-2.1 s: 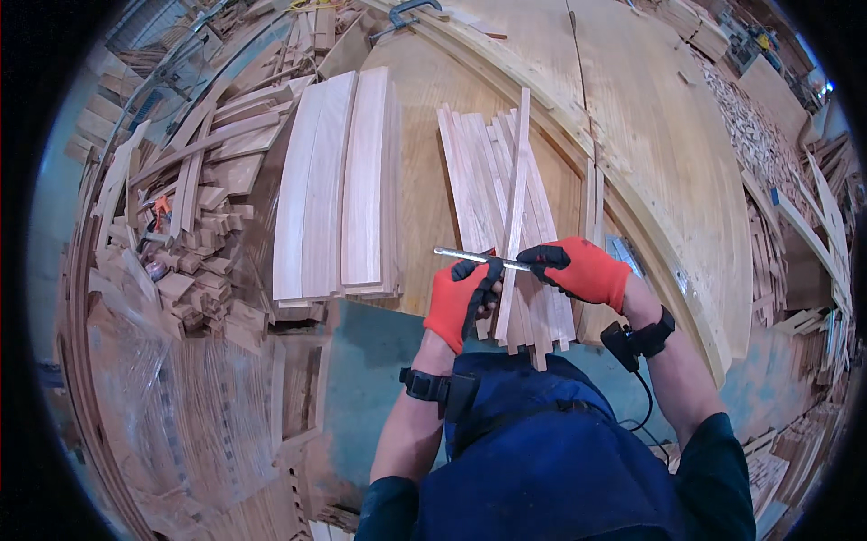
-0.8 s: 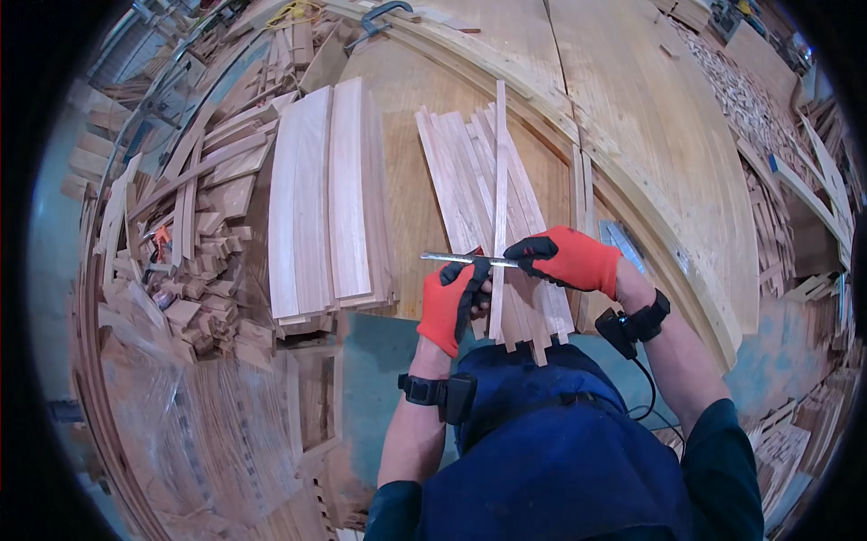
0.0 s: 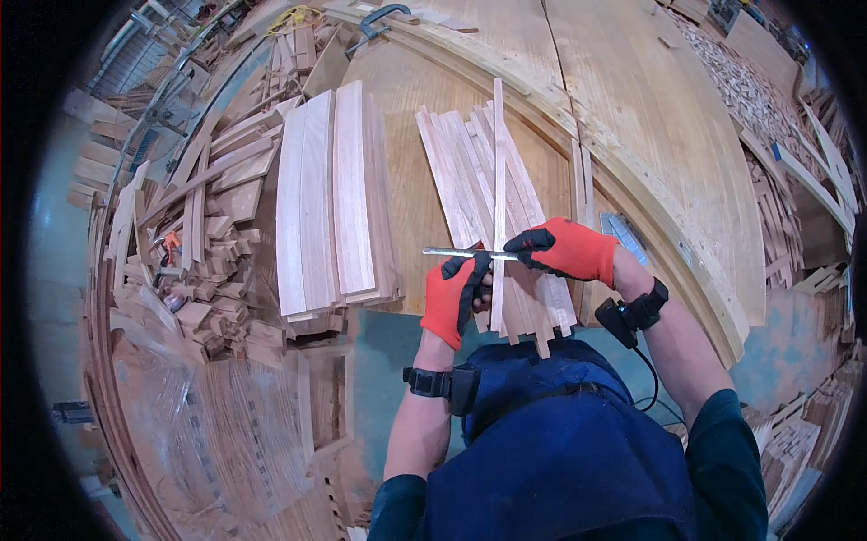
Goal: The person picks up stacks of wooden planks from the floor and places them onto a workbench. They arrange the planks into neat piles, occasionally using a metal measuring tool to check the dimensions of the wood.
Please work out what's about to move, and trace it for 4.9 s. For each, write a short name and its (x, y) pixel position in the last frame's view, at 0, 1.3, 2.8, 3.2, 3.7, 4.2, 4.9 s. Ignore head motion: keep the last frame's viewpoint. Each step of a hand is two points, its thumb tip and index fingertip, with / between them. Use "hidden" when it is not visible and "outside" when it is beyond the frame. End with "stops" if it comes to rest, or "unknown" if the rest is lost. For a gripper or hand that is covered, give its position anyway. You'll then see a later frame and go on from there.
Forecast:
red tape measure with metal blade: (518, 257) (612, 211) (435, 376) (338, 399) (258, 411) (205, 415) hidden
left hand: (479, 255)/(482, 269) (440, 339)/(440, 324) (163, 524)/(145, 512) (140, 521)/(129, 523) (120, 481)/(113, 473) unknown
right hand: (535, 261)/(509, 251) (605, 198)/(593, 200) (420, 366)/(423, 368) (345, 398)/(336, 401) (268, 434)/(271, 431) (205, 431)/(199, 405) (428, 489)/(429, 464)

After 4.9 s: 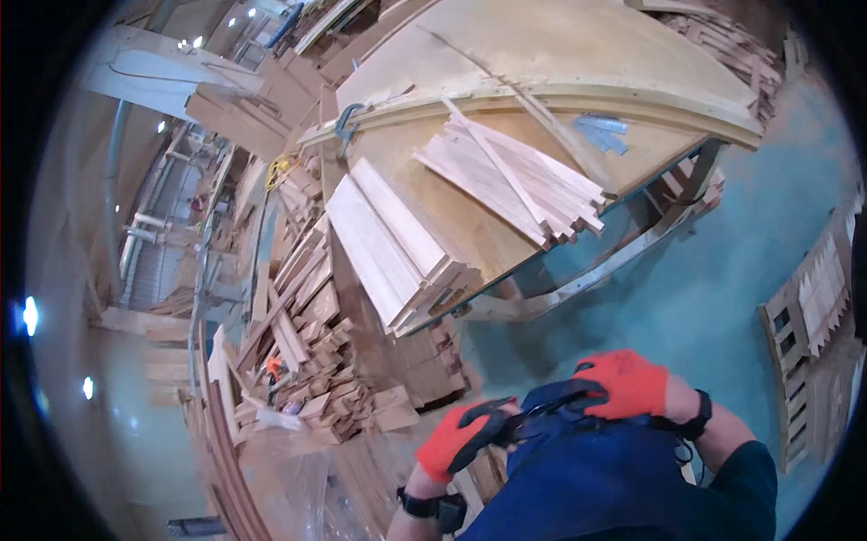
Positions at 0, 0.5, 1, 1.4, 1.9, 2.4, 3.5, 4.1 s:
red tape measure with metal blade: hidden hidden hidden hidden hidden hidden (567, 56) (570, 180)
black-framed eyeglasses: (531, 417) (611, 295) (533, 182) outside outside hidden hidden hidden
left hand: (497, 417)/(515, 408) (558, 314)/(571, 303) (443, 183)/(475, 177) outside outside unknown
right hand: (584, 411)/(572, 384) (642, 237)/(637, 239) (585, 143)/(574, 143) outside outside outside (610, 88)/(530, 52) (576, 202)/(507, 157)

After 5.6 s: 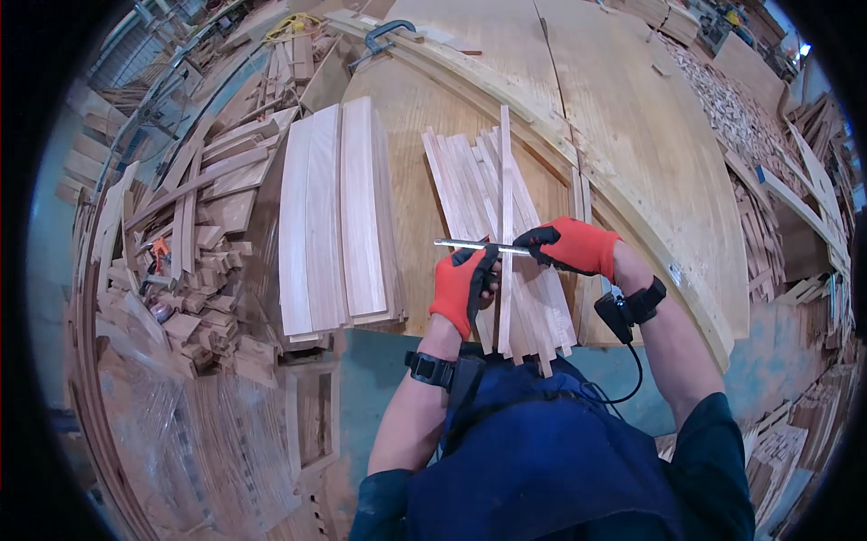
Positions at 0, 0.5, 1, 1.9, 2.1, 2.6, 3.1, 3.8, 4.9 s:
red tape measure with metal blade: (528, 252) (531, 252) (530, 252) (527, 252) (528, 251) (528, 251) (527, 252) (624, 258) hidden
narrow pale wooden strip: (507, 225) (507, 226) (507, 228) (505, 228) (505, 227) (505, 227) (503, 226) (518, 205) (533, 237)
narrow pale wooden strip: hidden hidden hidden hidden hidden hidden hidden (440, 216) (450, 235)
left hand: (487, 246)/(491, 259) (488, 249)/(491, 265) (486, 252)/(493, 261) (484, 252)/(488, 260) (484, 251)/(488, 261) (484, 251)/(488, 261) (484, 252)/(487, 261) (531, 296)/(501, 255) (486, 338)/(449, 310)
right hand: (541, 254)/(517, 246) (545, 252)/(520, 249) (542, 251)/(522, 249) (541, 254)/(521, 252) (541, 255)/(521, 251) (543, 255)/(521, 249) (542, 254)/(519, 245) (625, 263)/(615, 252) (572, 264)/(577, 246)

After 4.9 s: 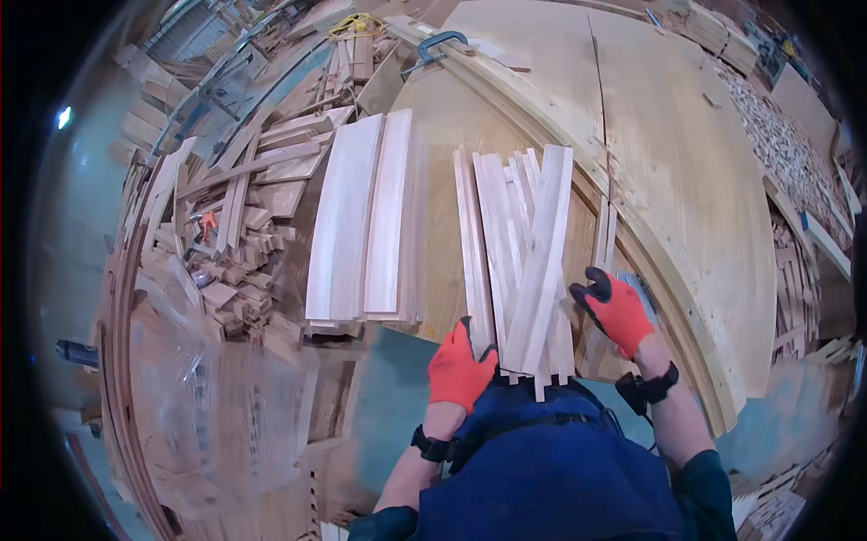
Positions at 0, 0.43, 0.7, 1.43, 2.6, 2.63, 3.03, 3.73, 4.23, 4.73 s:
left hand: (491, 354)/(462, 322) (492, 358)/(476, 328) (492, 351)/(482, 325) (472, 331)/(455, 299) (497, 352)/(461, 311) (497, 357)/(461, 317) (492, 383)/(449, 350) (367, 297)/(317, 268) (357, 288)/(333, 271) (347, 285)/(330, 271)
right hand: (585, 295)/(595, 277) (545, 275)/(572, 267) (555, 264)/(578, 262) (473, 266)/(489, 262) (543, 307)/(561, 281) (542, 308)/(561, 282) (536, 307)/(556, 282) (538, 302)/(557, 280) (550, 307)/(562, 283) (547, 308)/(563, 281)

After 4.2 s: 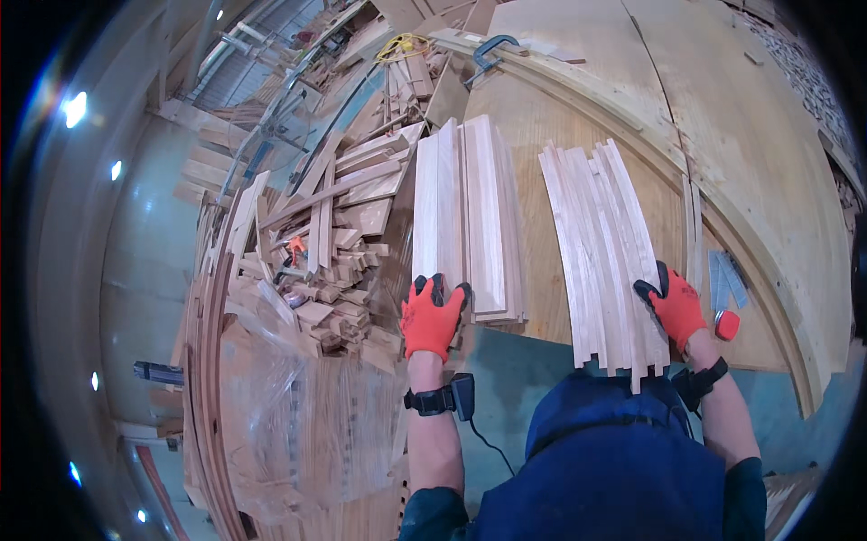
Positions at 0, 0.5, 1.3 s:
left hand: (462, 290)/(435, 276) (452, 287)/(432, 276) (509, 286)/(448, 261)

